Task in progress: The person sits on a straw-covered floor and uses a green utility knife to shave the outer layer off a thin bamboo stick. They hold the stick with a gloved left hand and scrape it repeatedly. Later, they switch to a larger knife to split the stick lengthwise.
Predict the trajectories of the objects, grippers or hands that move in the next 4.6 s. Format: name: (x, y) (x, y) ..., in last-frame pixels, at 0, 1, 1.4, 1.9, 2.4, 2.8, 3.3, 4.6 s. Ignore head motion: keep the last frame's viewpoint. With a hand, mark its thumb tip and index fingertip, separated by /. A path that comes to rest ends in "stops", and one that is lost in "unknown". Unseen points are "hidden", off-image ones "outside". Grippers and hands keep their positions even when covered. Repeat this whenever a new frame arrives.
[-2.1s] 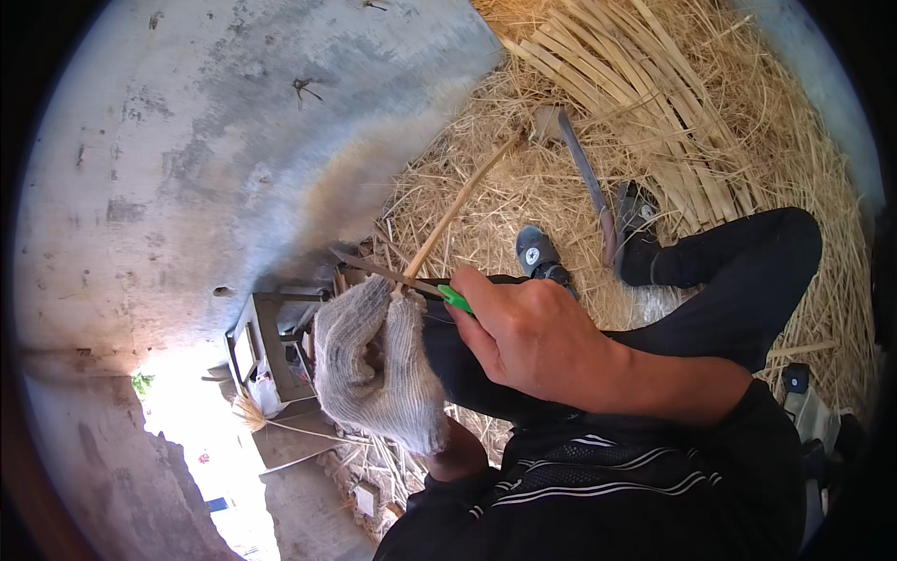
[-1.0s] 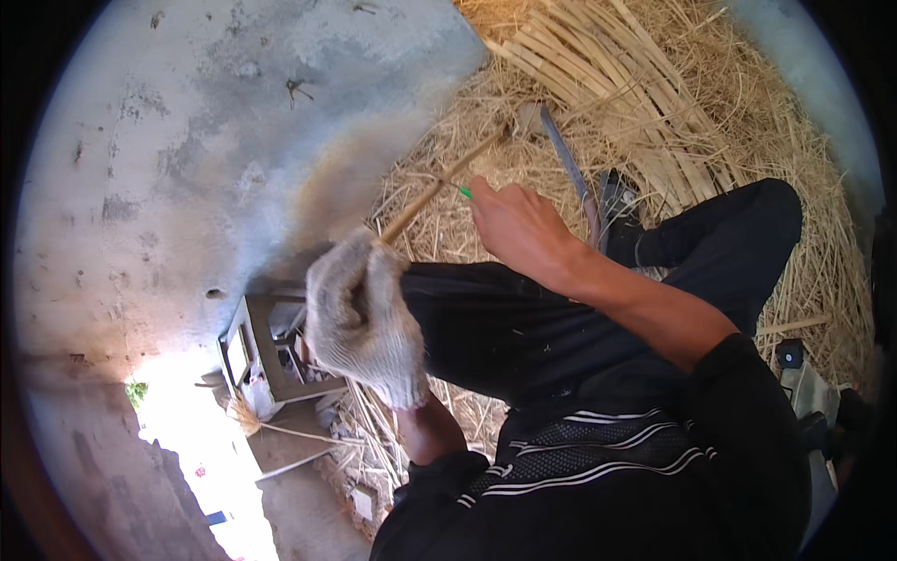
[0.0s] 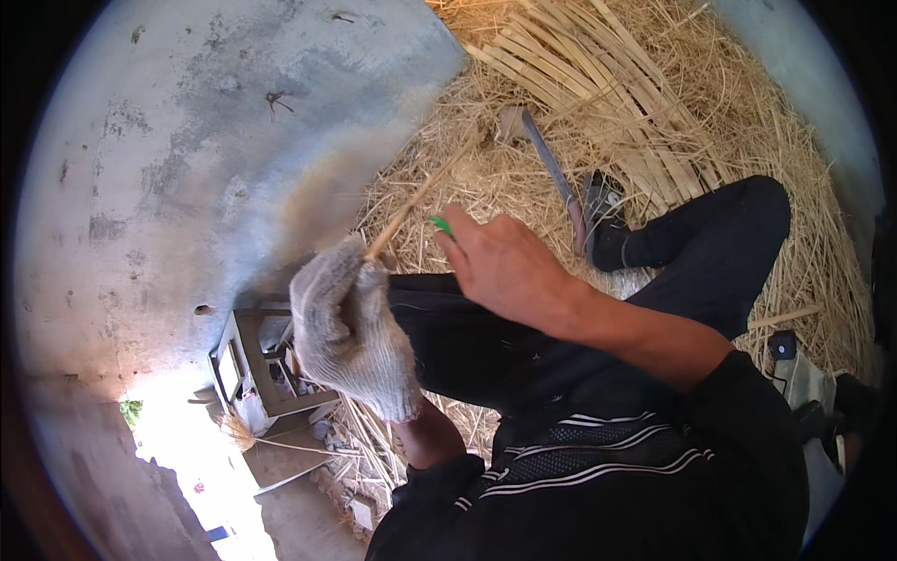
green utility knife: (439, 223) (407, 280) (427, 237) (421, 244) (431, 255) (441, 268) (434, 275) (416, 267)
left hand: (374, 259)/(347, 246) (371, 278)/(348, 266) (359, 273)/(337, 264) (351, 272)/(332, 264) (378, 267)/(356, 257) (385, 276)/(362, 267) (385, 273)/(361, 262) (369, 268)/(345, 262)
right hand: (455, 233)/(465, 226) (423, 299)/(437, 284) (434, 263)/(444, 249) (448, 242)/(460, 232) (542, 185)/(545, 179) (440, 287)/(458, 275) (429, 299)/(454, 293) (429, 275)/(447, 264)

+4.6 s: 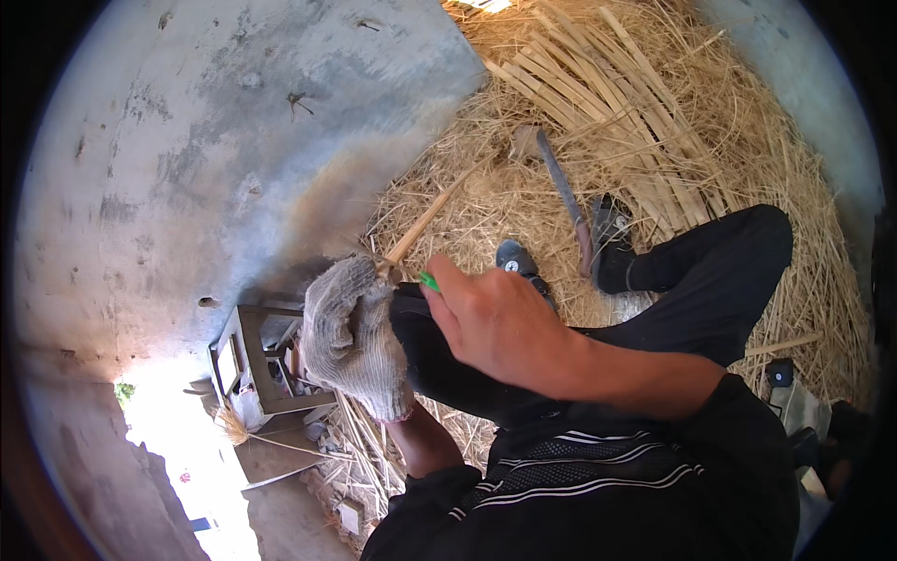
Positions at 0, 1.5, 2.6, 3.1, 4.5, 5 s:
thin bamboo stick: (433, 209) (446, 219) (458, 220) (446, 215) (436, 223) (435, 222)
green utility knife: (428, 280) (438, 292) (464, 308) (468, 280) (451, 253) (434, 259)
left hand: (384, 278)/(362, 272) (399, 291)/(373, 280) (437, 319)/(406, 306) (416, 313)/(386, 313) (376, 306)/(363, 308) (370, 300)/(359, 302)
right hand: (439, 289)/(456, 280) (432, 310)/(444, 293) (463, 312)/(475, 299) (470, 296)/(481, 287) (446, 278)/(461, 267) (448, 259)/(459, 250)

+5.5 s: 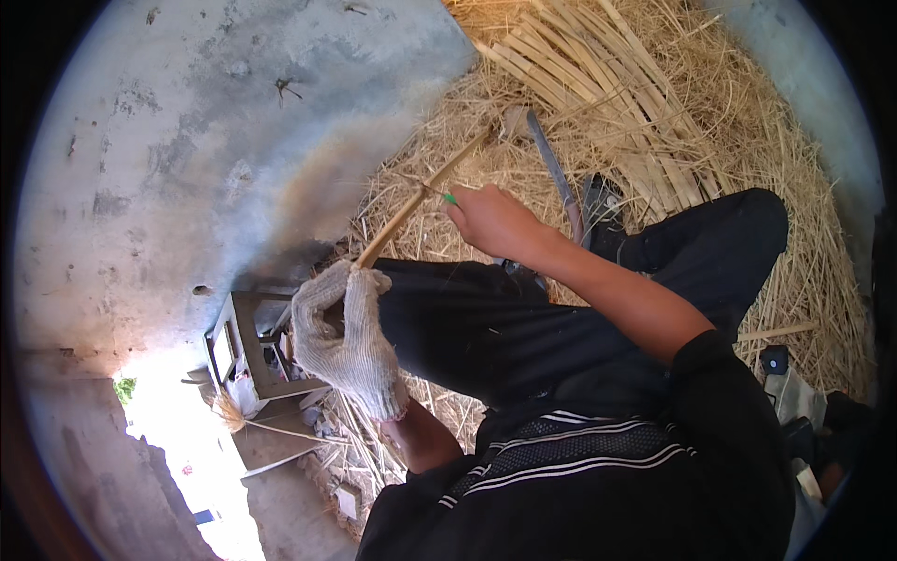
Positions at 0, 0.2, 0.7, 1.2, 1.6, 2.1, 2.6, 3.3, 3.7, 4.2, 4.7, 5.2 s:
thin bamboo stick: (418, 198) (416, 203) (413, 195) (416, 199) (403, 203) (420, 209) (404, 209) (405, 201) (397, 210) (403, 208) (408, 200) (411, 205)
green utility knife: (448, 199) (433, 212) (584, 174) (544, 180) (498, 189) (442, 170) (438, 197) (402, 276) (404, 266) (405, 261) (410, 248) (398, 290)
left hand: (357, 274)/(345, 273) (360, 280)/(344, 269) (355, 286)/(339, 276) (380, 273)/(367, 261) (358, 290)/(340, 281) (385, 293)/(363, 282) (376, 297)/(355, 288) (364, 282)/(355, 285) (351, 287)/(342, 285) (357, 284)/(348, 282) (362, 279)/(347, 270) (374, 285)/(358, 274)
right hand: (450, 207)/(457, 201) (431, 222)/(436, 216) (580, 180)/(587, 183) (515, 174)/(520, 172) (493, 193)/(511, 199) (424, 190)/(444, 201) (432, 214)/(451, 204) (412, 290)/(422, 277) (414, 276)/(426, 261) (415, 277)/(427, 262) (406, 271)/(419, 256) (396, 310)/(415, 296)

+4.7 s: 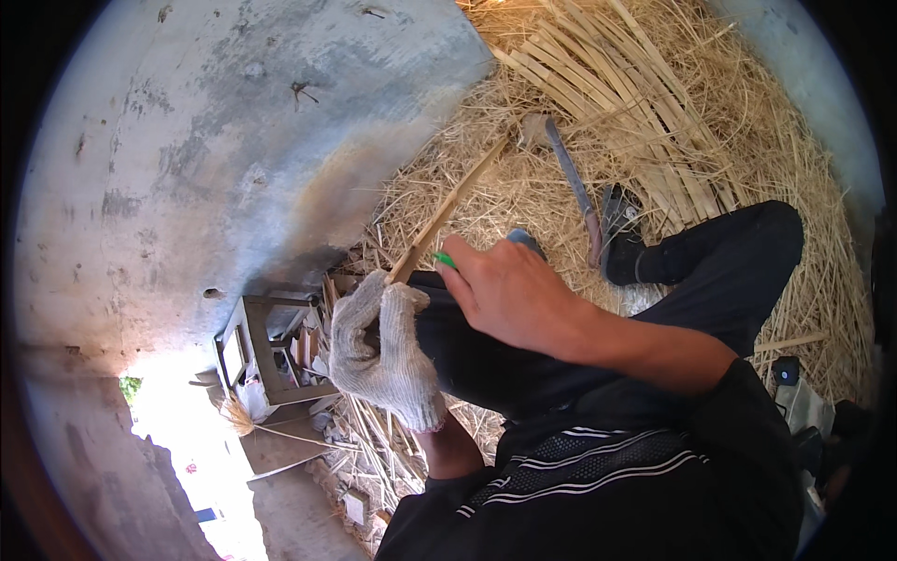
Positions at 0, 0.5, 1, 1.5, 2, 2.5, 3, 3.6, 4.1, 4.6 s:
green utility knife: (443, 258) (432, 302) (437, 293) (445, 270) (442, 283) (473, 233) (440, 282) (488, 218) (440, 281) (421, 280)
left hand: (393, 290)/(378, 280) (406, 296)/(389, 284) (413, 295)/(391, 282) (403, 287)/(384, 277) (396, 295)/(389, 282) (406, 292)/(397, 282) (410, 288)/(395, 278) (414, 292)/(415, 289) (399, 294)/(394, 291) (384, 290)/(382, 288)
right hand: (439, 282)/(451, 267) (430, 324)/(449, 309) (436, 314)/(450, 296) (460, 270)/(474, 260) (445, 295)/(462, 283) (471, 259)/(484, 251) (432, 301)/(449, 294) (491, 230)/(506, 223) (441, 296)/(452, 278) (426, 301)/(440, 286)

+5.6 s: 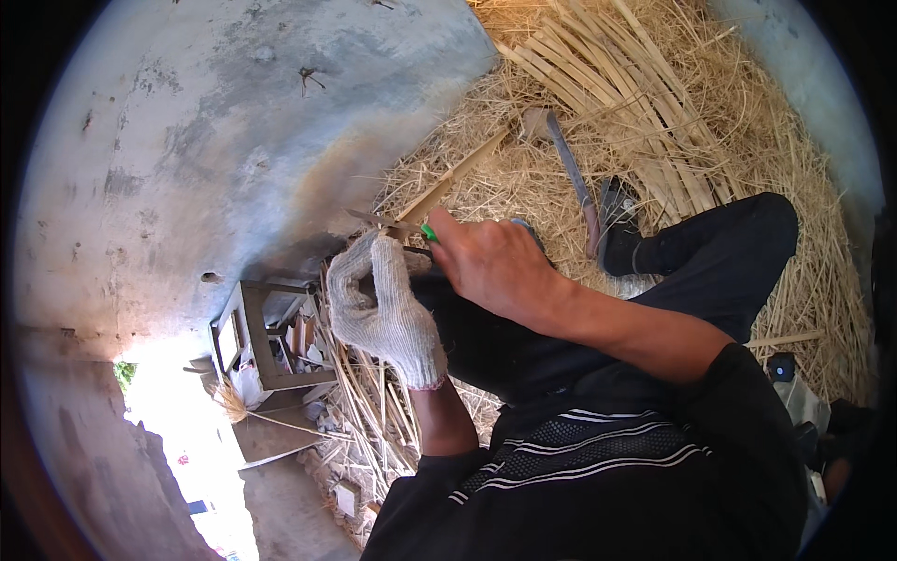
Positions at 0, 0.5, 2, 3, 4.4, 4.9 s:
thin bamboo stick: (442, 184) (443, 183) (475, 171) (458, 163) (448, 183) (451, 181)
green utility knife: (428, 231) hidden (467, 222) (492, 204) (459, 248) (459, 247)
left hand: (386, 246)/(375, 243) (377, 217)/(374, 215) (419, 236)/(408, 228) (433, 229)/(416, 221) (420, 266)/(407, 258) (425, 261)/(408, 252)
right hand: (435, 251)/(448, 234) (495, 204)/(499, 190) (472, 241)/(489, 237) (482, 224)/(499, 218) (466, 251)/(479, 246) (460, 259)/(476, 248)

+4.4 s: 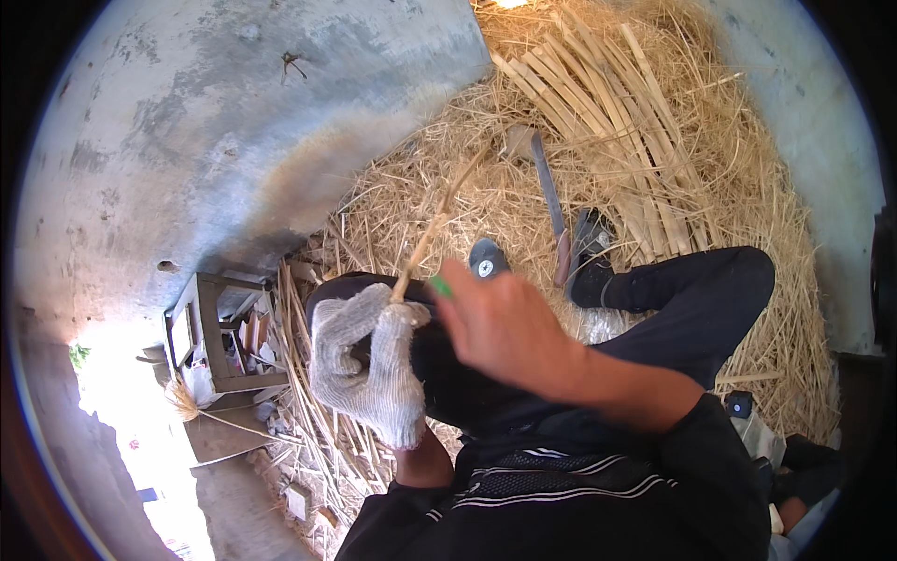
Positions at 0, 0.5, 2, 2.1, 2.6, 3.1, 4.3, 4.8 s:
green utility knife: (439, 285) (441, 287) (459, 213) (445, 214) (522, 216) (469, 248) (422, 292) (429, 280)
left hand: (398, 309)/(386, 300) (405, 305)/(387, 295) (377, 300)/(372, 291) (381, 304)/(376, 295) (405, 304)/(387, 289) (414, 291)/(392, 277) (384, 290)/(360, 283) (371, 293)/(359, 278)
right hand: (446, 289)/(461, 284) (441, 301)/(460, 291) (456, 225)/(475, 220) (460, 218)/(476, 212) (523, 229)/(529, 225) (465, 285)/(480, 278) (425, 312)/(448, 304) (434, 289)/(450, 284)

